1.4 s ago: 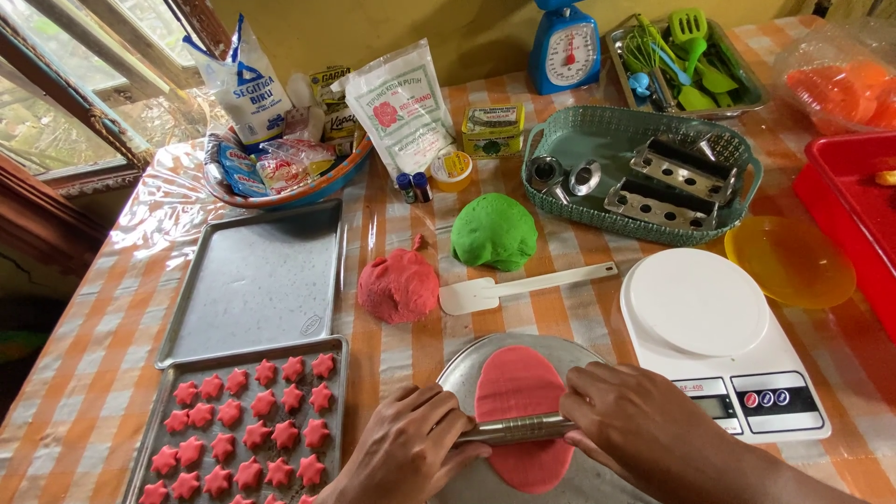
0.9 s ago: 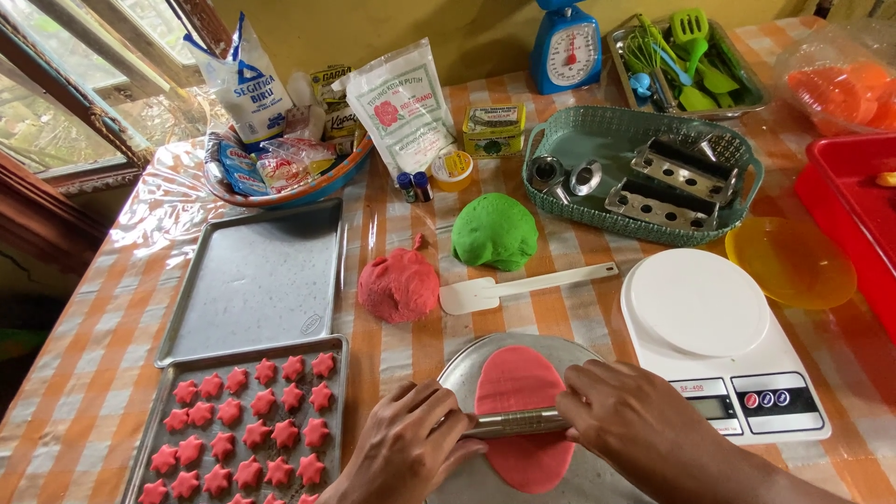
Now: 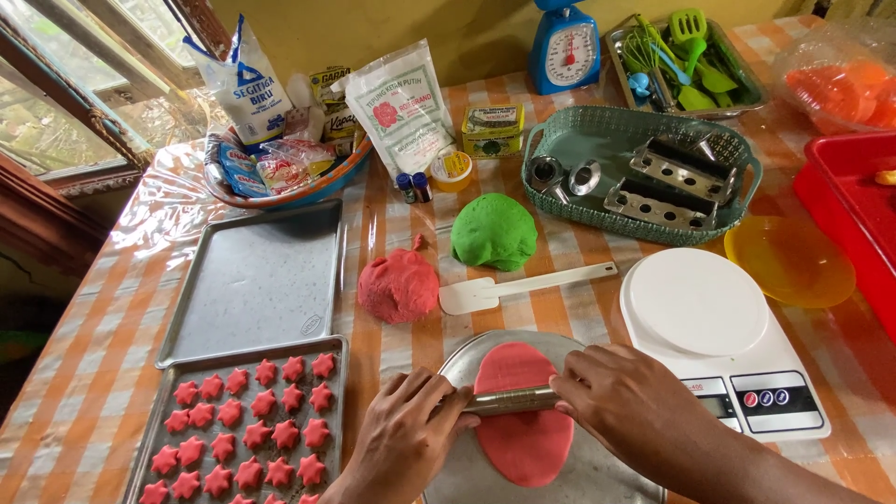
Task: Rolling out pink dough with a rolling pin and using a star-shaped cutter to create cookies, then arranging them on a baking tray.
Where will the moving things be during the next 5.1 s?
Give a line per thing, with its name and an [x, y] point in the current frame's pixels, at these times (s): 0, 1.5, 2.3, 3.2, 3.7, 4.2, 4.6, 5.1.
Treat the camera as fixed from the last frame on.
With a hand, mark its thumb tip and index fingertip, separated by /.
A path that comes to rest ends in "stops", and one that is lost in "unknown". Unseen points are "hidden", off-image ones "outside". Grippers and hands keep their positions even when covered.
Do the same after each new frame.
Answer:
metal rolling pin: [510, 402] [506, 379] [506, 374] [503, 361] [506, 366] [509, 374] [512, 378] [514, 393]
left hand: [479, 412]/[471, 392] [460, 391]/[461, 372] [454, 388]/[459, 364] [441, 384]/[450, 344] [444, 391]/[457, 359] [448, 398]/[455, 370] [449, 393]/[453, 361] [462, 415]/[458, 392]
right hand: [560, 410]/[572, 403] [582, 386]/[546, 360] [580, 373]/[542, 347] [599, 361]/[543, 328] [598, 374]/[551, 349] [583, 379]/[558, 355] [603, 379]/[559, 355] [572, 416]/[572, 383]

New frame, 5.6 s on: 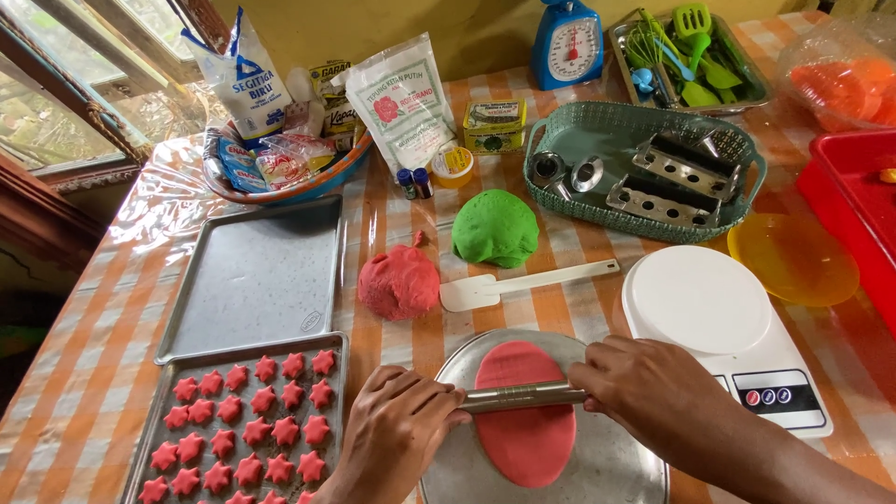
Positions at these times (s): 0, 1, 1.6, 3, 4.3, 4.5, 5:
metal rolling pin: [519, 398] [516, 393] [521, 404] [525, 430] [529, 454] [526, 438] [524, 438]
flattened pink dough sheet: [524, 414] [521, 404] [522, 410] [523, 410] [524, 413] [520, 397] [517, 388]
round metal tray: [543, 437] [541, 427] [542, 432] [541, 434] [541, 434] [537, 421] [533, 414]
left hand: [470, 406]/[461, 398] [470, 409]/[459, 399] [472, 415]/[465, 403] [479, 438]/[473, 429] [488, 470]/[477, 450] [488, 455]/[470, 440] [497, 464]/[471, 432]
right hand: [590, 411]/[587, 398] [604, 389]/[575, 385] [585, 419]/[579, 400] [590, 440]/[600, 431] [595, 465]/[587, 444] [590, 443]/[589, 430] [595, 457]/[580, 428]

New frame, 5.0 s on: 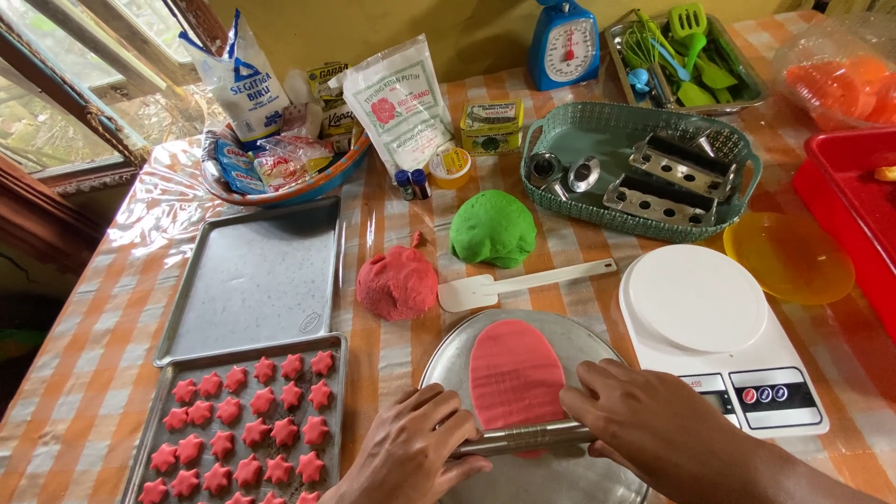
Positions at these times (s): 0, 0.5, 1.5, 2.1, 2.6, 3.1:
metal rolling pin: [524, 438] [526, 449] [520, 419] [516, 405] [512, 389] [510, 375]
left hand: [497, 464]/[471, 432] [499, 475]/[472, 449] [495, 449]/[467, 411] [489, 444]/[465, 395] [465, 405]/[459, 377] [455, 397]/[453, 366]
right hand: [594, 457]/[579, 428] [593, 465]/[580, 432] [580, 432]/[575, 401] [583, 428]/[569, 374] [576, 396]/[564, 358] [572, 381]/[563, 344]

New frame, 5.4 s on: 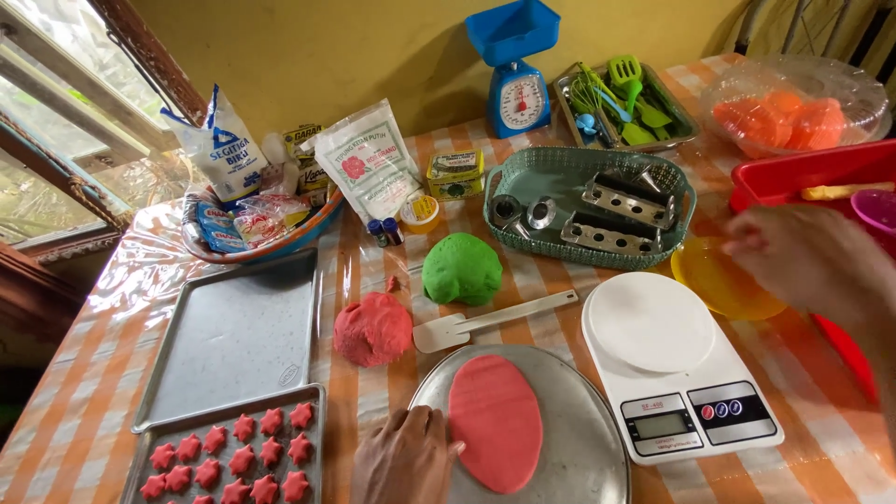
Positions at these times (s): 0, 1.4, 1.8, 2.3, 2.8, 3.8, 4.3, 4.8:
metal cookie cutter with black handle: [612, 237] [484, 410] [478, 414] [480, 416] [481, 415] [492, 419] stops
left hand: [464, 455]/[437, 430] [452, 486]/[437, 418] outside/[435, 418] outside/[432, 417] outside/[434, 418] outside/[435, 418] outside/[437, 423] outside/[434, 422]
right hand: [731, 244]/[744, 240] [466, 384]/[484, 412] [460, 393]/[478, 419] [462, 398]/[477, 421] [463, 399]/[480, 421] [469, 400]/[494, 388] [487, 383]/[487, 364] [474, 385]/[488, 370]

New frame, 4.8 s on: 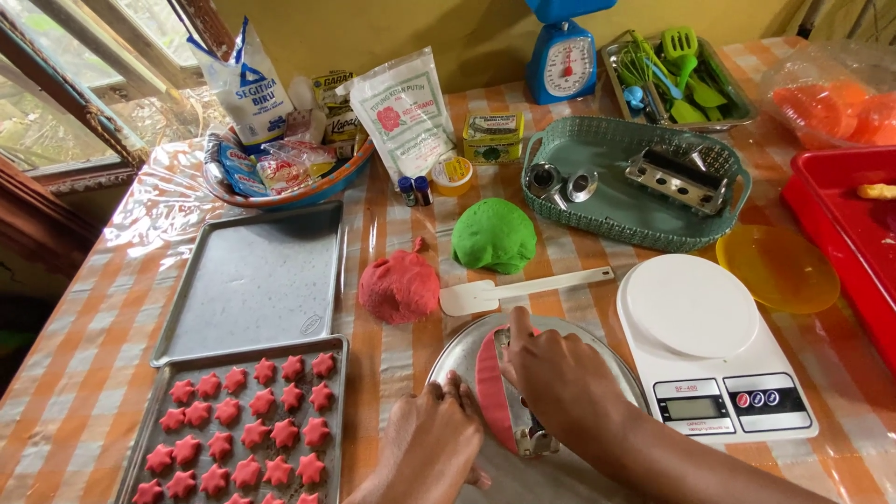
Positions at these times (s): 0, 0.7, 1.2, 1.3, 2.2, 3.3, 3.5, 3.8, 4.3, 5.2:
right hand: [507, 355]/[524, 341] [534, 360]/[521, 326] [523, 354]/[521, 323] [527, 358]/[519, 315] [530, 360]/[519, 315] [525, 361]/[514, 317] [529, 357]/[517, 315] [522, 361]/[519, 318] [526, 358]/[522, 316] [516, 356]/[519, 318]

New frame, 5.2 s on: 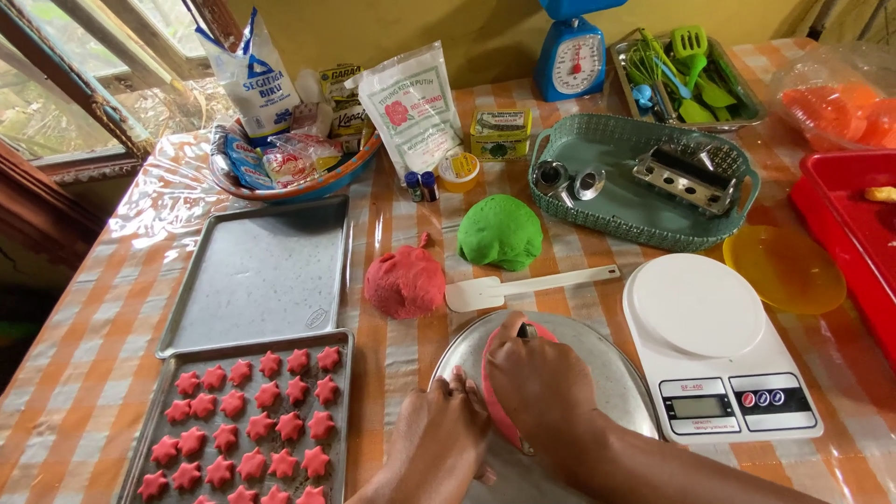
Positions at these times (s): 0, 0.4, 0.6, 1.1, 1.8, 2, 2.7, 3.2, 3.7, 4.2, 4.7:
flattened pink dough sheet: [490, 389] [490, 389] [490, 389] [570, 381] [576, 383] [577, 384] [586, 379] [586, 379] [581, 377] [580, 378] [587, 383]
left hand: [486, 484]/[465, 386] [491, 484]/[463, 383] [489, 471]/[464, 382] [546, 415]/[544, 357] [553, 451]/[546, 367] [552, 451]/[548, 366] [547, 451]/[543, 371] [547, 450]/[541, 372] [547, 450]/[545, 366] [545, 451]/[546, 364] [549, 448]/[544, 371]
right hand: [520, 353]/[524, 315] [525, 347]/[525, 316] [526, 317]/[541, 310] [544, 354]/[538, 331] [556, 360]/[544, 348] [556, 362]/[540, 346] [603, 368]/[587, 377] [588, 431]/[582, 432] [594, 426]/[584, 437] [586, 413]/[585, 423] [611, 477]/[593, 486]

